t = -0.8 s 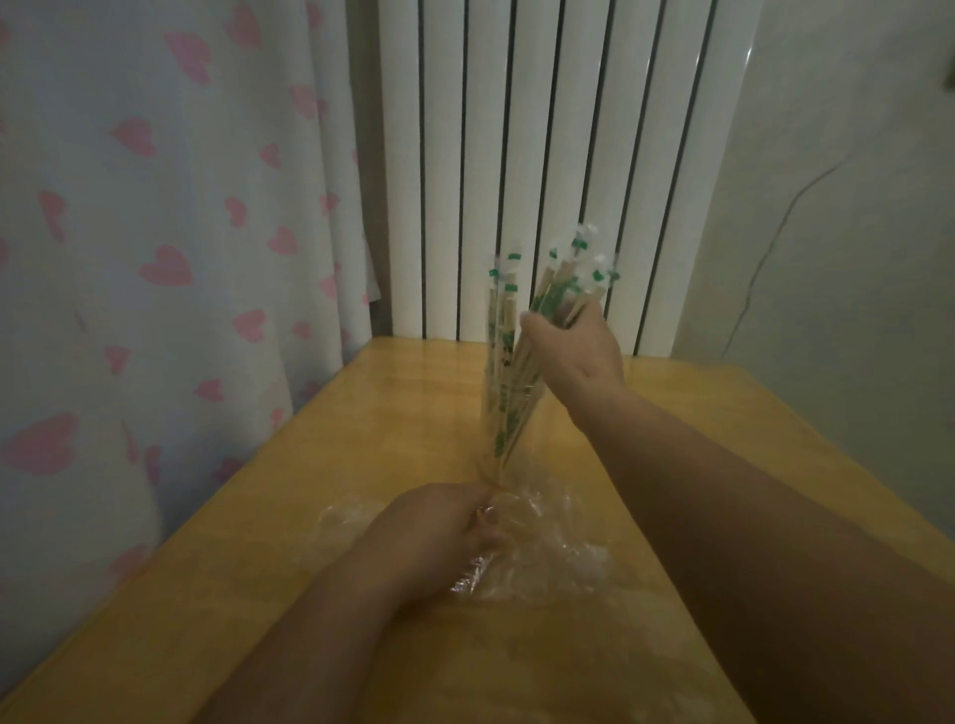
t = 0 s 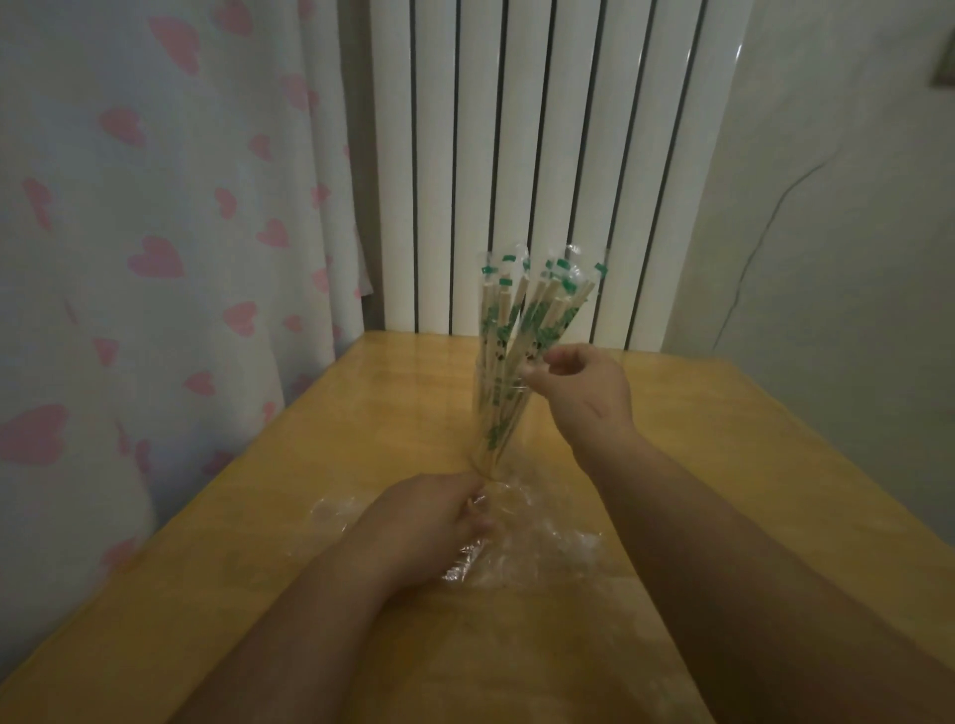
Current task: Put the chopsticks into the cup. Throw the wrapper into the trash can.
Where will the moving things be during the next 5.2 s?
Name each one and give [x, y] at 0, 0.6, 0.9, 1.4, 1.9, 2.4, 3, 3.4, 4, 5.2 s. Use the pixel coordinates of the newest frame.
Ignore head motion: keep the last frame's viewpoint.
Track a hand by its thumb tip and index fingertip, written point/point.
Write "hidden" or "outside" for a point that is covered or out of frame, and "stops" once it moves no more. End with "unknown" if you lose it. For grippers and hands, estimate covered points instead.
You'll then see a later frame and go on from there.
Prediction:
clear plastic wrapper: [489, 540] [501, 539] [524, 520] [553, 502] [550, 476] [557, 502] [589, 486] [538, 476] [641, 455] [669, 506]
left hand: [495, 510]/[488, 497] [502, 511]/[493, 500] [510, 534]/[503, 501] [509, 489]/[513, 492] [530, 472]/[531, 471] [569, 519]/[562, 513] [575, 522]/[589, 465] [545, 491]/[539, 489] [542, 480]/[546, 460] [567, 453]/[572, 438]
right hand: [525, 361]/[544, 355] [529, 487]/[545, 436] [550, 506]/[549, 490] [629, 411]/[603, 426] [590, 420]/[558, 404] [544, 445]/[546, 470] [592, 440]/[575, 428] [557, 429]/[520, 443] [611, 406]/[590, 426] [682, 445]/[670, 476]

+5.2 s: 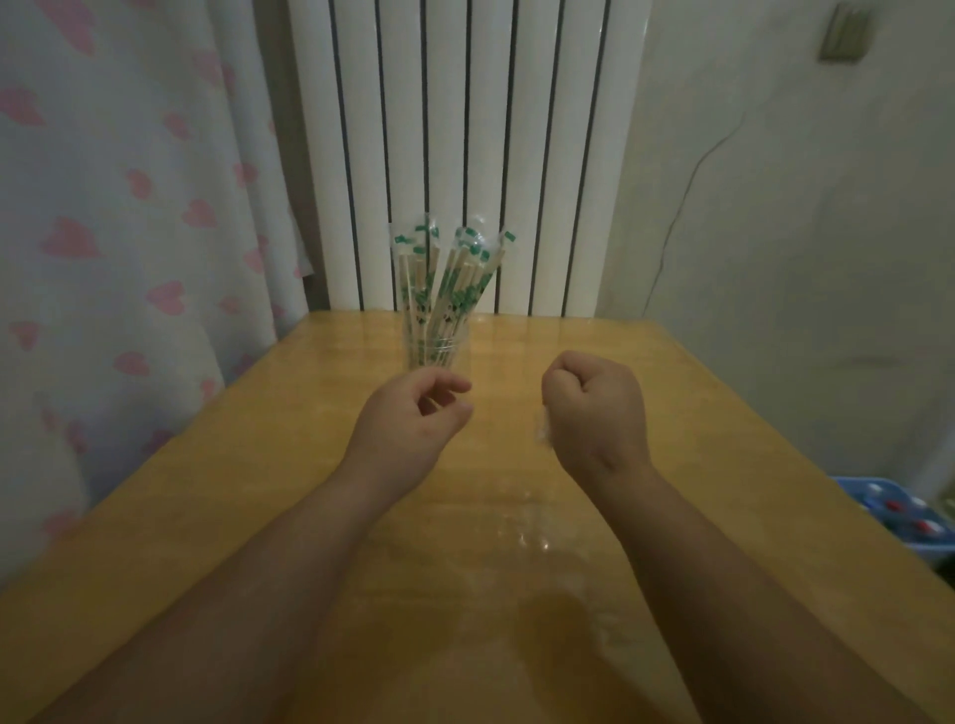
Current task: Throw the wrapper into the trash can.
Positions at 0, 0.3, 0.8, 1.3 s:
clear plastic wrapper: [546, 430] [673, 465] outside outside
left hand: [468, 396]/[472, 384] [567, 403]/[572, 394] [879, 479]/[888, 472] outside
right hand: [556, 379]/[546, 406] [697, 415]/[688, 440] outside outside

